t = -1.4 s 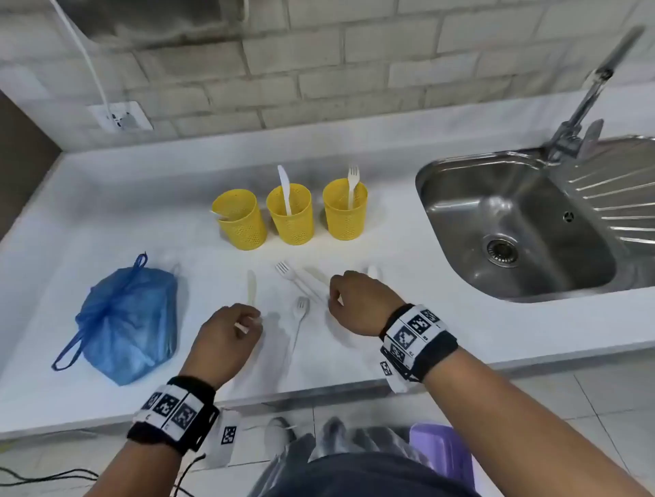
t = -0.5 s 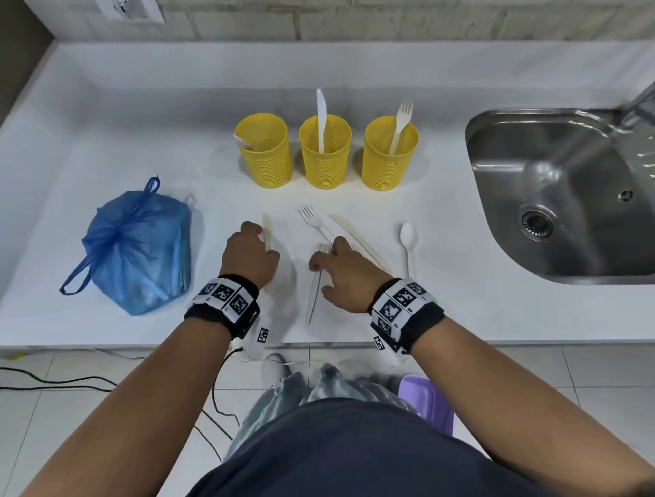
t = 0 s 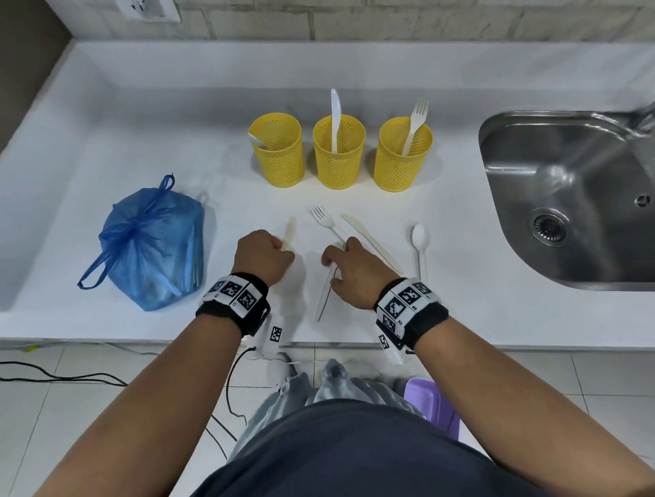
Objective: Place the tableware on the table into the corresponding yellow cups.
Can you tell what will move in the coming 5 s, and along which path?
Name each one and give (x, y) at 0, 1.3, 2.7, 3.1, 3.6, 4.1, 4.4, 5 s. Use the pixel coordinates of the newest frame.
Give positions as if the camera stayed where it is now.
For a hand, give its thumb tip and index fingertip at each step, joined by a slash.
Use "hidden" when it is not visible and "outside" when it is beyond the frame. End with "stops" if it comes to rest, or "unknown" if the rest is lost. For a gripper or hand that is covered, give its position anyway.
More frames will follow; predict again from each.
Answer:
cream plastic knife: (288, 239) (283, 231) (307, 225) (309, 221) (309, 199) (335, 208) (345, 208) (338, 217)
white plastic fork: (326, 287) (343, 257) (318, 220) (318, 217) (324, 195) (355, 207) (371, 211) (371, 221)
white plastic fork: (337, 230) (337, 230) (339, 222) (344, 216) (337, 229) (359, 234) (366, 233) (353, 238)
cream plastic knife: (372, 242) (372, 242) hidden (353, 210) (351, 254) (383, 261) (390, 250) (390, 263)
left hand: (287, 253)/(280, 248) (281, 243)/(284, 255) (321, 236)/(313, 244) (318, 238)/(321, 245) (327, 203)/(328, 218) (362, 221)/(355, 217) (368, 219)/(368, 238) (350, 213)/(361, 212)
right hand: (336, 278)/(328, 263) (337, 264)/(346, 238) (357, 235)/(356, 229) (354, 231)/(361, 233) (342, 241)/(351, 246) (370, 223)/(363, 244) (383, 210)/(368, 255) (421, 263)/(431, 261)

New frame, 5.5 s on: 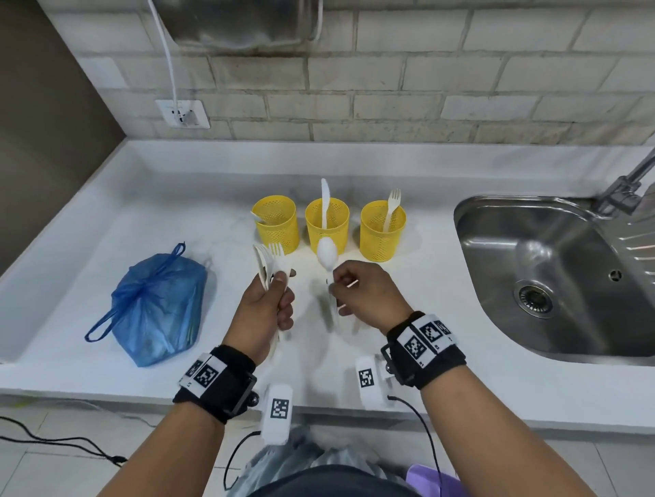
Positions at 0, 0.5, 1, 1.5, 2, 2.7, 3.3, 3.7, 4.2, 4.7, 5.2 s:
cream plastic knife: (262, 273) (217, 249) (213, 234) (233, 230) (238, 236) (265, 215) (288, 196) (327, 179) (323, 209) stops
white plastic fork: (269, 273) (225, 248) (220, 233) (239, 229) (244, 233) (281, 206) (399, 193) (384, 190) (365, 214) stops
white plastic fork: (276, 268) (232, 243) (225, 226) (246, 218) (317, 175) (319, 191) (423, 173) (395, 182) (394, 200) (393, 217) (393, 217)
cream plastic knife: (280, 282) (240, 248) (236, 234) (254, 234) (254, 237) hidden hidden (330, 176) (338, 208) stops
white plastic spoon: (330, 275) (280, 178) (272, 207) stops
left hand: (282, 273)/(290, 278) (225, 242)/(238, 247) (216, 227)/(232, 235) (234, 221)/(245, 237) (235, 228)/(248, 241) (251, 231)/(260, 242) (282, 197)/(288, 213) (329, 168)/(330, 166) (338, 193)/(319, 165) (333, 234)/(333, 223) (329, 235)/(331, 230)
right hand: (335, 287)/(336, 289) (277, 177)/(280, 184) (271, 195)/(275, 195) (247, 202)/(242, 206) (327, 138)/(310, 141) (308, 154)/(298, 162) (404, 173)/(405, 162) (387, 182)/(381, 176) (382, 180)/(377, 166) (395, 242)/(391, 229) (389, 234)/(387, 231)

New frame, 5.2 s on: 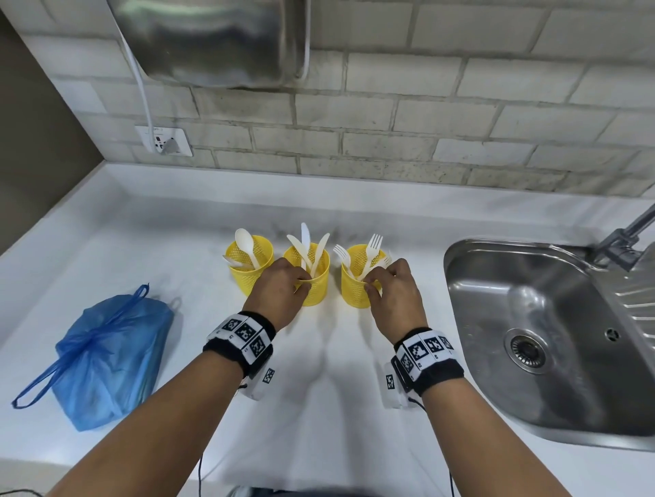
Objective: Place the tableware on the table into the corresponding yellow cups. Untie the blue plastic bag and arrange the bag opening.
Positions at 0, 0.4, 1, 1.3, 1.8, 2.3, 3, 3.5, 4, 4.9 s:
blue plastic bag of cutlery: (111, 359) (111, 359) (111, 359) (111, 359) (110, 358) (166, 365) (315, 373) (328, 374) stops
left hand: (306, 284)/(309, 278) (309, 287)/(306, 264) (211, 366)/(205, 343) (119, 388)/(103, 372) (58, 363)/(63, 339) (132, 371)/(139, 358) (289, 377)/(291, 354) (253, 349)/(267, 332) (322, 357)/(323, 352) (322, 338)/(326, 321)
right hand: (371, 286)/(368, 282) (370, 288)/(370, 271) (296, 321)/(295, 308) (198, 347)/(196, 332) (117, 355)/(137, 319) (175, 370)/(193, 331) (336, 378)/(341, 340) (362, 368)/(362, 341) (338, 365)/(341, 359) (339, 391)/(346, 358)

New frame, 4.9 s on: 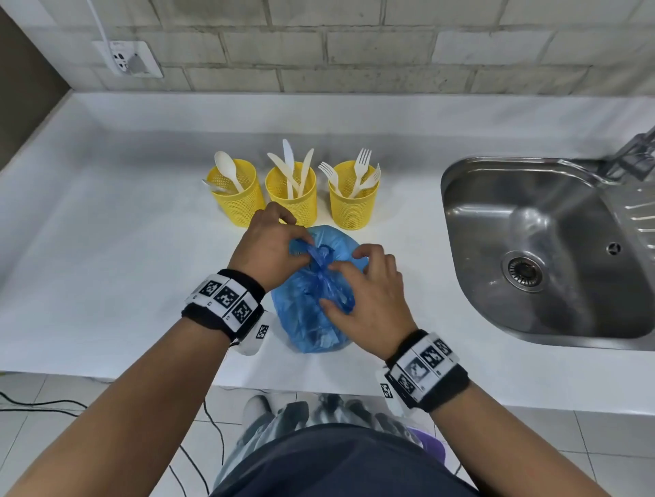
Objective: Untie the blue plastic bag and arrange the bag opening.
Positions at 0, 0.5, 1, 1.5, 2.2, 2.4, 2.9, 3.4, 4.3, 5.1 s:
blue plastic bag of cutlery: (317, 290) (317, 274) (319, 285) (313, 296) (307, 295) (300, 294) (294, 302) (296, 307) (295, 291) (292, 301)
left hand: (309, 256)/(312, 240) (294, 184)/(300, 181) (294, 223)/(261, 188) (326, 343)/(293, 375) (196, 284)/(195, 303) (178, 246)/(186, 258) (215, 249)/(217, 252) (225, 296)/(234, 308) (198, 240)/(209, 252) (222, 263)/(231, 266)
right hand: (325, 302)/(332, 273) (339, 329)/(334, 331) (376, 333)/(351, 309) (296, 239)/(300, 164) (398, 201)/(383, 199) (412, 235)/(395, 237) (331, 286)/(345, 239) (339, 242)/(353, 244) (356, 238)/(351, 247) (358, 270)/(360, 255)

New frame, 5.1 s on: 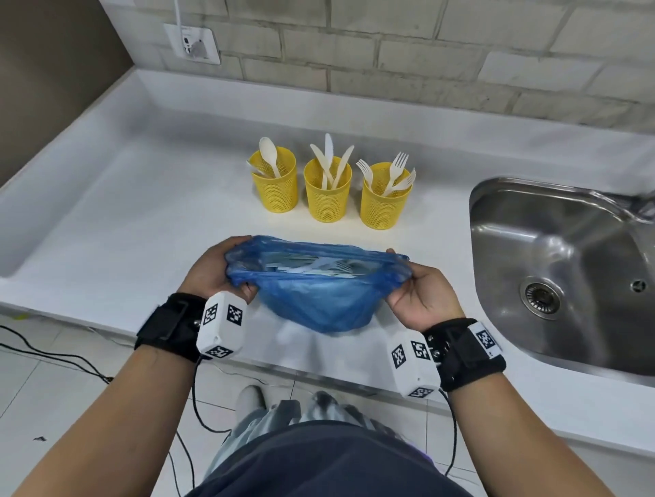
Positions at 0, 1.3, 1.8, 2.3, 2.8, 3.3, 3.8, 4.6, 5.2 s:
left hand: (257, 238)/(266, 241) (274, 258)/(252, 279) (250, 275)/(255, 258) (266, 238)/(246, 243) (268, 247)/(270, 257) (266, 225)/(272, 246) (282, 268)/(253, 281) (252, 307)/(263, 290) (259, 291)/(262, 285)
right hand: (387, 261)/(388, 249) (373, 272)/(395, 283) (378, 303)/(376, 284) (374, 269)/(373, 267) (380, 264)/(377, 263) (387, 254)/(380, 254) (380, 267)/(400, 280) (385, 306)/(376, 284) (374, 307)/(369, 295)

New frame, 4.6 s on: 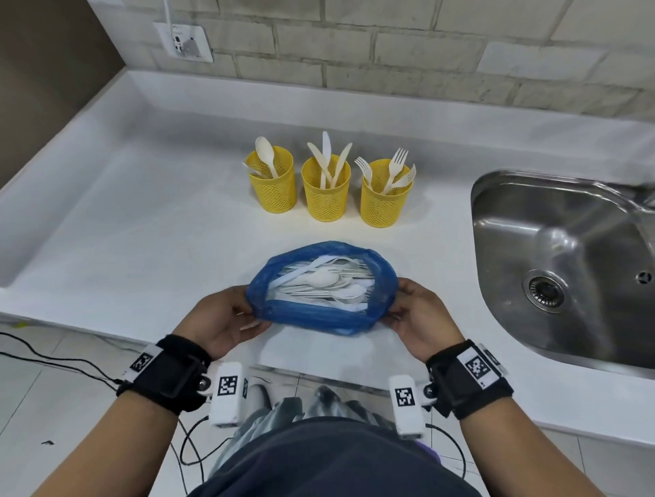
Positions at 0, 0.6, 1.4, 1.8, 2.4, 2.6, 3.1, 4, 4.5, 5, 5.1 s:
blue plastic bag of cutlery: (323, 287) (323, 285) (322, 292) (321, 291) (321, 289) (321, 292) (319, 295) (305, 297) (303, 293) (303, 282) (304, 277)
left hand: (253, 311)/(264, 293) (260, 294)/(262, 288) (272, 260)/(270, 267) (266, 261)/(269, 270) (249, 294)/(252, 295) (248, 319)/(249, 308) (275, 277)/(273, 265) (279, 261)/(273, 255) (272, 226)/(270, 243) (269, 288)/(271, 263) (270, 279)/(271, 249)
right hand: (387, 306)/(378, 285) (377, 307)/(371, 295) (361, 264)/(366, 266) (374, 245)/(370, 261) (385, 297)/(380, 303) (397, 305)/(387, 295) (373, 319)/(376, 331) (332, 271)/(344, 263) (354, 269)/(354, 276) (346, 279)/(350, 266) (348, 277)/(352, 264)

